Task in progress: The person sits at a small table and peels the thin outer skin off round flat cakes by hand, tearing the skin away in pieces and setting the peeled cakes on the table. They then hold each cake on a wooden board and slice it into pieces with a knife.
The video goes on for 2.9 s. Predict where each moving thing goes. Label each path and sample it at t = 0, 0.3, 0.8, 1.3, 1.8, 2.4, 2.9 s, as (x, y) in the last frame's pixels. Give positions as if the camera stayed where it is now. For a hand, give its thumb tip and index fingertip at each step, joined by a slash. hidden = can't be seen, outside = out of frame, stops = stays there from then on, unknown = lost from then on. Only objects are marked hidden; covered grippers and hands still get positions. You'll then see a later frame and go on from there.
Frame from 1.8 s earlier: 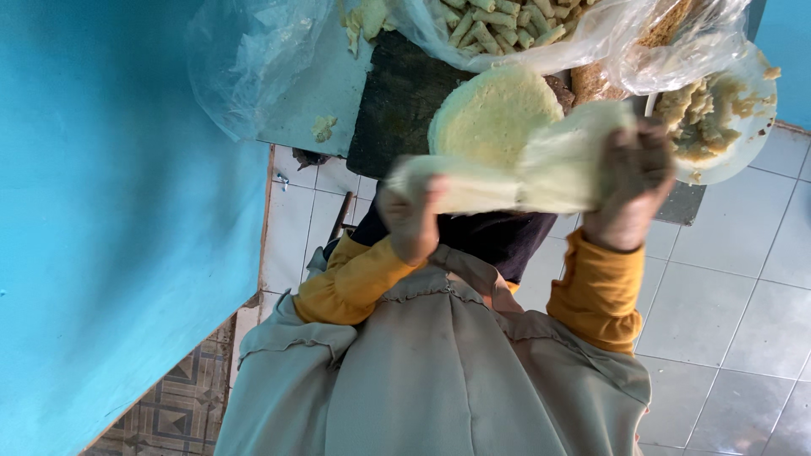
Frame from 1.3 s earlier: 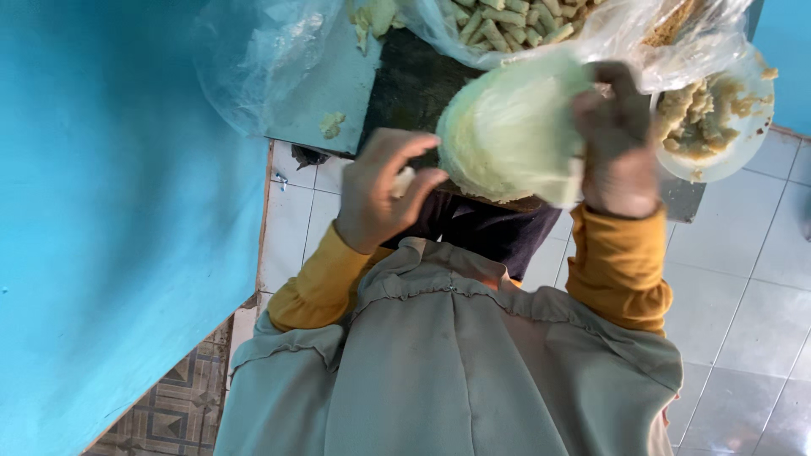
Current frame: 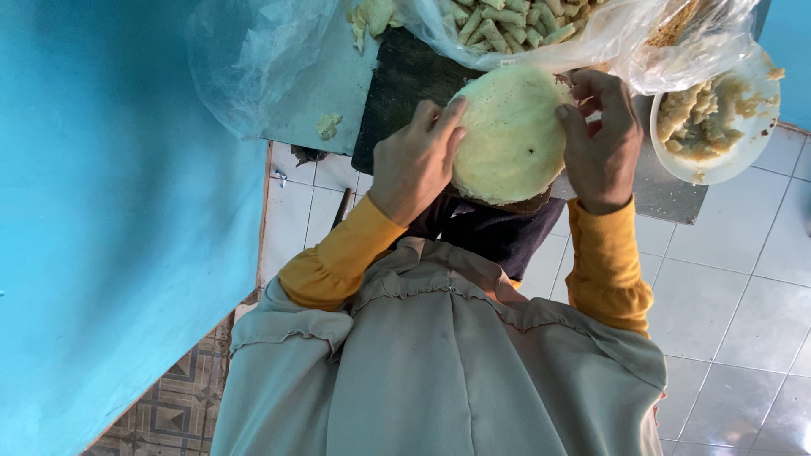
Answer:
thin pastry sheet: (509, 132) (514, 108) (514, 108) (514, 108) hidden hidden hidden
thin pastry sheet: hidden (472, 198) (481, 209) (501, 170) (556, 63) (505, 129) hidden
left hand: (464, 130)/(463, 97) (489, 156)/(503, 137) (486, 202)/(508, 135) (476, 163)/(487, 149) (511, 97)/(526, 81) (461, 176)/(464, 174) (491, 141)/(465, 78)
right hand: (567, 109)/(578, 86) (489, 207)/(487, 178) (525, 191)/(523, 182) (557, 163)/(557, 148) (620, 110)/(625, 104) (528, 183)/(523, 175) (523, 132)/(562, 83)

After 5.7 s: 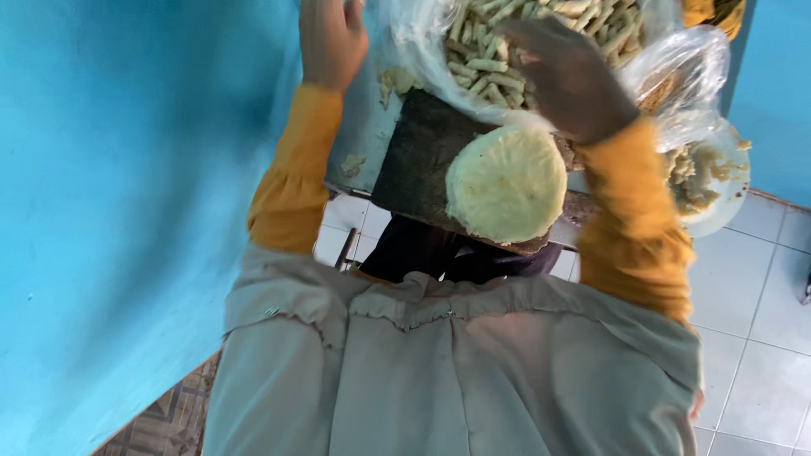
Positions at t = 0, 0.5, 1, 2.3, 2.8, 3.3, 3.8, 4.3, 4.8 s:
stack of round pastry sheets: (506, 185) (506, 185) (506, 185) (506, 185) (508, 181) (511, 173) (514, 167) stops
plastic bag of small rolls: (526, 44) (550, 43) (542, 40) (527, 59) (540, 80) stops
right hand: (522, 69)/(497, 26) (659, 45)/(648, 37) (618, 91)/(614, 92) (618, 55)/(618, 54) (523, 194)/(553, 151) (493, 209)/(500, 182) (497, 212)/(503, 184) (553, 183)/(550, 183) (571, 203)/(572, 180)

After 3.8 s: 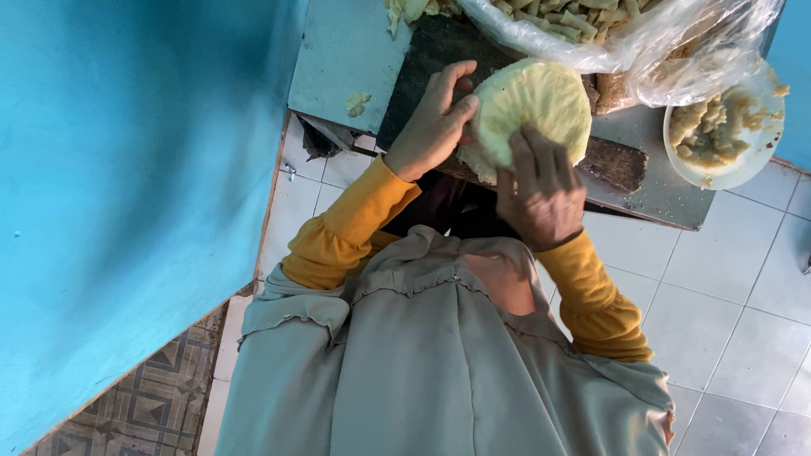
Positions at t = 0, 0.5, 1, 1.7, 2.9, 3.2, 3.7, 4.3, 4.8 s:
large kitchen knife: hidden hidden hidden hidden hidden hidden hidden (598, 178) (547, 199)
stack of round pastry sheets: (530, 114) (541, 114) (534, 117) (513, 126) (506, 147) (506, 147) (519, 135) (513, 149) (509, 139)
stack of round pastry sheets with folded top: hidden (513, 174) (513, 174) (401, 44) (331, 63) (337, 56) (344, 55) stops
dark wooden cutting board: (479, 104) (479, 104) (479, 104) (479, 104) (479, 104) (479, 104) (479, 104) (483, 135) (481, 121)
left hand: (473, 99)/(474, 66) (486, 118)/(502, 123) (512, 111)/(520, 103) (313, 10)/outside (304, 95)/(260, 60) (314, 92)/(258, 59) (501, 118)/(504, 78) (507, 164)/(501, 95) (480, 213)/(508, 146)
right hand: (508, 165)/(516, 134) (569, 134)/(566, 135) (588, 155)/(592, 129) (547, 155)/(547, 127) (712, 11)/outside outside (796, 89)/(797, 82) (566, 269)/(582, 246) (544, 287)/(553, 255)

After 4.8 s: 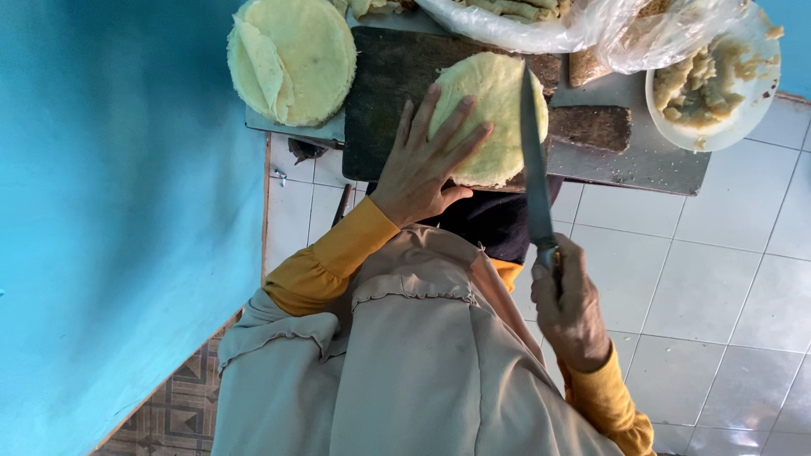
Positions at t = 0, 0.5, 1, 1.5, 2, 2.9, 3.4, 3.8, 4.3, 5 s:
large kitchen knife: (536, 177) (541, 138) (573, 114) (546, 136) (488, 140) (469, 142) (479, 143) (480, 138) (478, 132) (478, 139)
stack of round pastry sheets: (489, 119) (486, 118) (484, 123) stops
left hand: (471, 198)/(489, 127) (474, 122)/(441, 85) (465, 116)/(439, 93) (448, 114)/(413, 72) (473, 148)/(464, 93) (447, 142)/(439, 94) (469, 134)/(456, 81) (472, 140)/(457, 85) (470, 135)/(455, 80) (472, 129)/(454, 75)
right hand: (542, 268)/(548, 234) (514, 217)/(536, 195) (519, 190)/(532, 171) (524, 235)/(539, 197) (490, 250)/(508, 193) (466, 257)/(484, 199) (484, 251)/(502, 189) (492, 240)/(508, 174) (489, 235)/(502, 167) (493, 241)/(506, 170)

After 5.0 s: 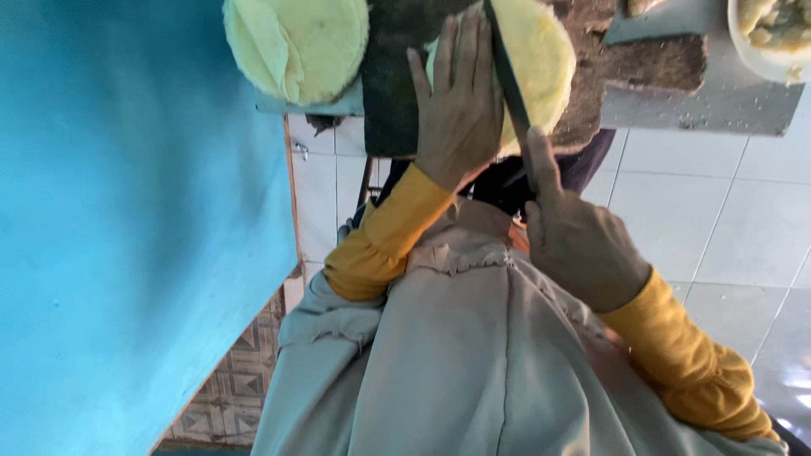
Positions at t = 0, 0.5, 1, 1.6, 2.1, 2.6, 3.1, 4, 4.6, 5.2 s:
large kitchen knife: (512, 91) (508, 88) (504, 69) (504, 68) (502, 78) (501, 75) (496, 65) (502, 95) (497, 69) (499, 78)
left hand: (502, 79)/(480, 16) (494, 75)/(475, 11) (497, 72)/(476, 9) (499, 72)/(476, 7) (495, 77)/(474, 14) (495, 81)/(473, 19) (495, 87)/(472, 27) (491, 92)/(471, 30) (492, 89)/(470, 27) (491, 77)/(469, 15)
right hand: (533, 206)/(546, 126) (527, 199)/(539, 118) (525, 180)/(533, 94) (520, 178)/(531, 96) (517, 191)/(530, 115) (515, 183)/(527, 109) (511, 167)/(521, 94) (514, 193)/(526, 126) (509, 165)/(517, 98) (514, 179)/(524, 113)

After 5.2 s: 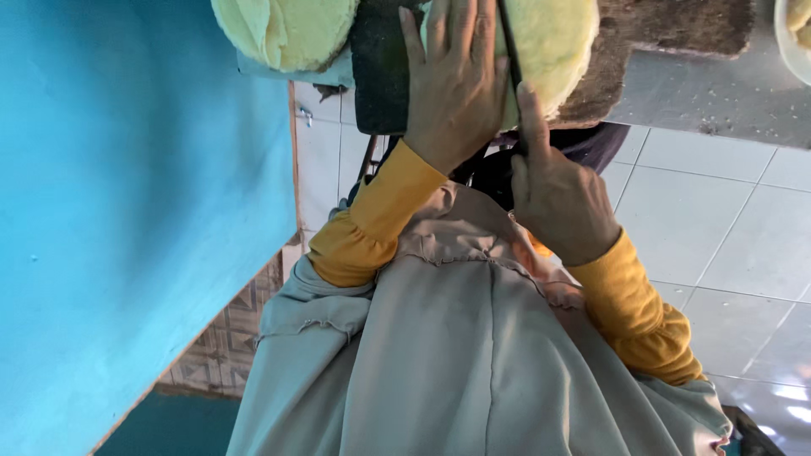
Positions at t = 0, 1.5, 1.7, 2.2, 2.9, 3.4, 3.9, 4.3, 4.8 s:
large kitchen knife: (512, 57) (521, 121) (514, 61) (521, 99) (527, 121) (704, 46) outside outside outside
stack of round pastry sheets: (526, 44) (526, 44) (526, 44) (526, 44) (526, 44) (526, 44) (526, 44) (522, 27) (544, 29)
half-round stack of pastry sheets: hidden hidden hidden hidden (457, 52) (523, 66) (592, 21) (584, 18) (594, 17)
left hand: (504, 55)/outside (508, 73)/outside (509, 63)/outside (511, 53)/outside (462, 8)/outside (458, 68)/(455, 51) (568, 110)/(543, 63) (564, 99)/(524, 43) (585, 39)/(535, 14)
right hand: (517, 170)/(534, 100) (509, 222)/(540, 155) (512, 178)/(537, 110) (512, 234)/(537, 190) (537, 236)/(557, 179) (600, 136)/(611, 113) outside outside outside

